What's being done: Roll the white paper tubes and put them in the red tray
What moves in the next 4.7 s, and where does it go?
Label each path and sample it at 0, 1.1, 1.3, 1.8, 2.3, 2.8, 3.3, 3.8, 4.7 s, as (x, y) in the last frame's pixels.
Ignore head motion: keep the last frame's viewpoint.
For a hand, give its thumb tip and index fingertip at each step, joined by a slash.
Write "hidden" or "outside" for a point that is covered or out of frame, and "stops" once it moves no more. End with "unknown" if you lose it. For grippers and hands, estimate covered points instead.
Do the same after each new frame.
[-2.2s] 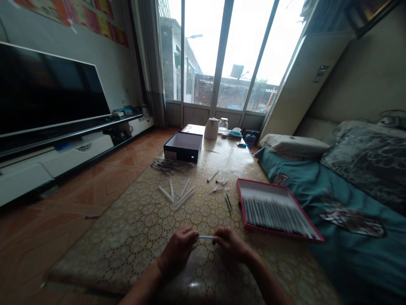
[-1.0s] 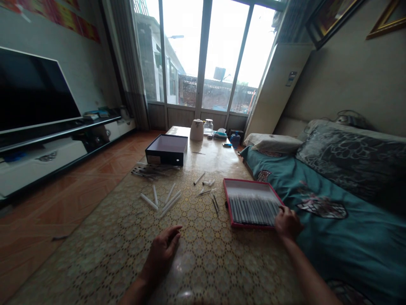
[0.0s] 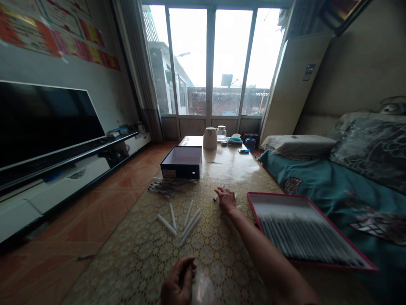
white pen tube: (219, 194) (224, 290) (198, 277) (191, 276) (192, 277) (189, 275) (192, 274) (186, 271) (187, 267)
thin pen refill: (247, 236) (247, 236) (247, 236) (242, 226) (241, 242) (252, 294) (233, 292) hidden hidden
left hand: (192, 268)/(194, 261) (228, 281)/(230, 273) (206, 268)/(208, 266) (200, 266)/(201, 262) (201, 265)/(202, 262) (196, 265)/(195, 260) (197, 265)/(196, 261) (189, 263)/(187, 259) (197, 263)/(195, 259)
right hand: (221, 196)/(215, 192) (224, 272)/(220, 269) (242, 235)/(238, 233) (247, 228)/(244, 226) (247, 247)/(245, 246) (242, 266)/(243, 263) (225, 269)/(226, 266) (242, 245)/(240, 247) (231, 206)/(228, 206)

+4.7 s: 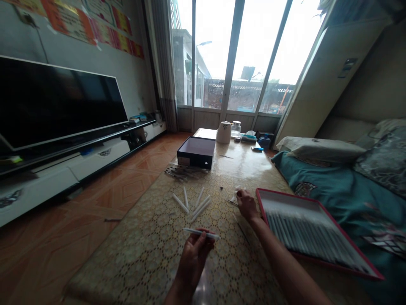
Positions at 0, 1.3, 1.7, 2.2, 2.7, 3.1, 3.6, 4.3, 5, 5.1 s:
white pen tube: (201, 233) (212, 240) stops
small dark pen tip: (237, 194) (235, 250) stops
left hand: (207, 235)/(205, 232) (218, 243)/(218, 240) stops
right hand: (240, 197)/(236, 196) (235, 251)/(234, 247) (236, 251)/(234, 247) (234, 250)/(233, 246) (234, 249)/(232, 247) (235, 249)/(232, 251) (235, 251)/(231, 246) (234, 250)/(229, 250) (235, 249)/(230, 259) (236, 250)/(230, 253)

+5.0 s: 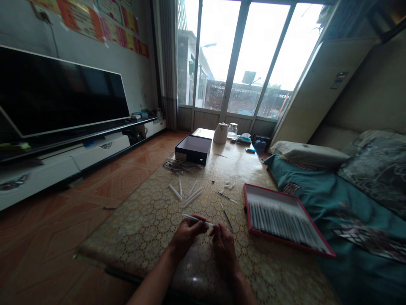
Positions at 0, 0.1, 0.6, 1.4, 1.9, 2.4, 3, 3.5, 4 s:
right hand: (217, 227)/(213, 235) (218, 227)/(213, 231) (217, 226)/(213, 229) (216, 227)/(213, 229) (216, 227)/(212, 230) (217, 226)/(213, 234) (217, 226)/(213, 231) (216, 226)/(212, 228) (219, 225)/(213, 226)

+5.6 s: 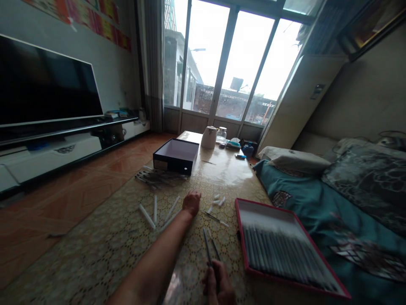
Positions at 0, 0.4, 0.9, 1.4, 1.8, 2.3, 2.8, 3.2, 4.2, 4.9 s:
white pen tube: hidden (211, 252) (213, 250) (195, 265) (185, 278) (197, 267) (190, 273) (190, 274) (183, 283) (182, 286)
translucent white pen cap: (209, 209) (209, 209) (208, 208) (169, 261) (161, 262) (168, 267) (167, 263) (165, 261) (171, 268) (171, 272)
small dark pen tip: (199, 195) (200, 210) (196, 216) (193, 224) stops
left hand: (199, 198)/(202, 200) (200, 214)/(204, 212) (210, 207)/(210, 207) (169, 257)/(169, 252) (159, 262)/(158, 258) (175, 268)/(174, 259) (167, 268)/(169, 261) (165, 263)/(167, 257) (166, 267)/(167, 261) (165, 271)/(169, 267)

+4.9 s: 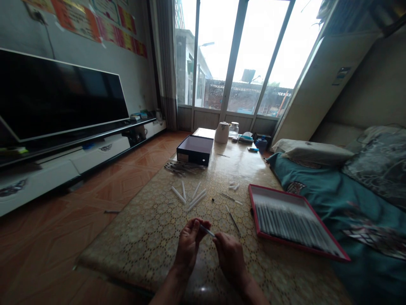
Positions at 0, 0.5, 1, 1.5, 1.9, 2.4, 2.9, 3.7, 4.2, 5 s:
white pen tube: (211, 233) (213, 231) (312, 228) (316, 227) hidden hidden hidden hidden hidden hidden
translucent white pen cap: (202, 226) (203, 222) (306, 217) (310, 219) hidden hidden hidden hidden hidden hidden
white pen tube: (197, 202) (197, 202) (197, 202) (197, 202) (197, 202) (197, 202) (197, 202) (202, 201) (201, 217) (203, 221)
thin pen refill: (233, 221) (233, 221) (233, 221) (233, 221) (233, 221) (233, 221) (233, 219) (234, 216) (238, 219) (244, 218)
left hand: (199, 222)/(200, 222) (203, 220)/(203, 215) (204, 219)/(203, 213) (203, 219)/(203, 214) (203, 219)/(203, 215) (204, 221)/(203, 216) (215, 225)/(216, 223) (199, 201)/(204, 201) (205, 216)/(205, 213) (202, 216)/(200, 213)
right hand: (215, 239)/(214, 246) (219, 234)/(216, 243) (307, 226)/(306, 227) (313, 227)/(310, 225) (312, 231)/(307, 225) (244, 228)/(240, 228) (238, 225)/(237, 226) (239, 224)/(235, 221) stops

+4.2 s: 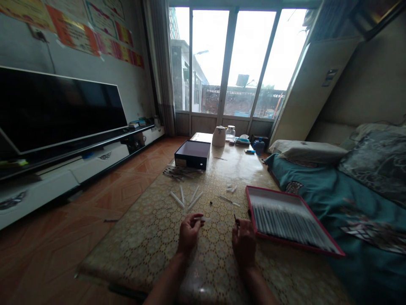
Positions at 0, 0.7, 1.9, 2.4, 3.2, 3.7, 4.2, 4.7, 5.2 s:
white pen tube: (199, 219) (201, 224) (201, 229) (203, 225) (198, 226) (202, 226) (206, 227) stops
thin pen refill: (236, 220) (241, 218) (229, 231) hidden hidden hidden hidden hidden hidden
small dark pen tip: (211, 203) (211, 203) (211, 203) (211, 203) (210, 202) (226, 230) stops
left hand: (202, 218)/(203, 216) (200, 219)/(198, 216) (202, 229)/(202, 226) (201, 227)/(202, 224) (195, 227)/(195, 223) (201, 226)/(201, 224) (206, 227)/(205, 225) stops
right hand: (237, 225)/(235, 223) (234, 222)/(233, 221) (235, 230)/(233, 227) (234, 229)/(228, 230) (212, 203)/(208, 203) (226, 226)/(226, 227) (225, 236)/(224, 233) stops

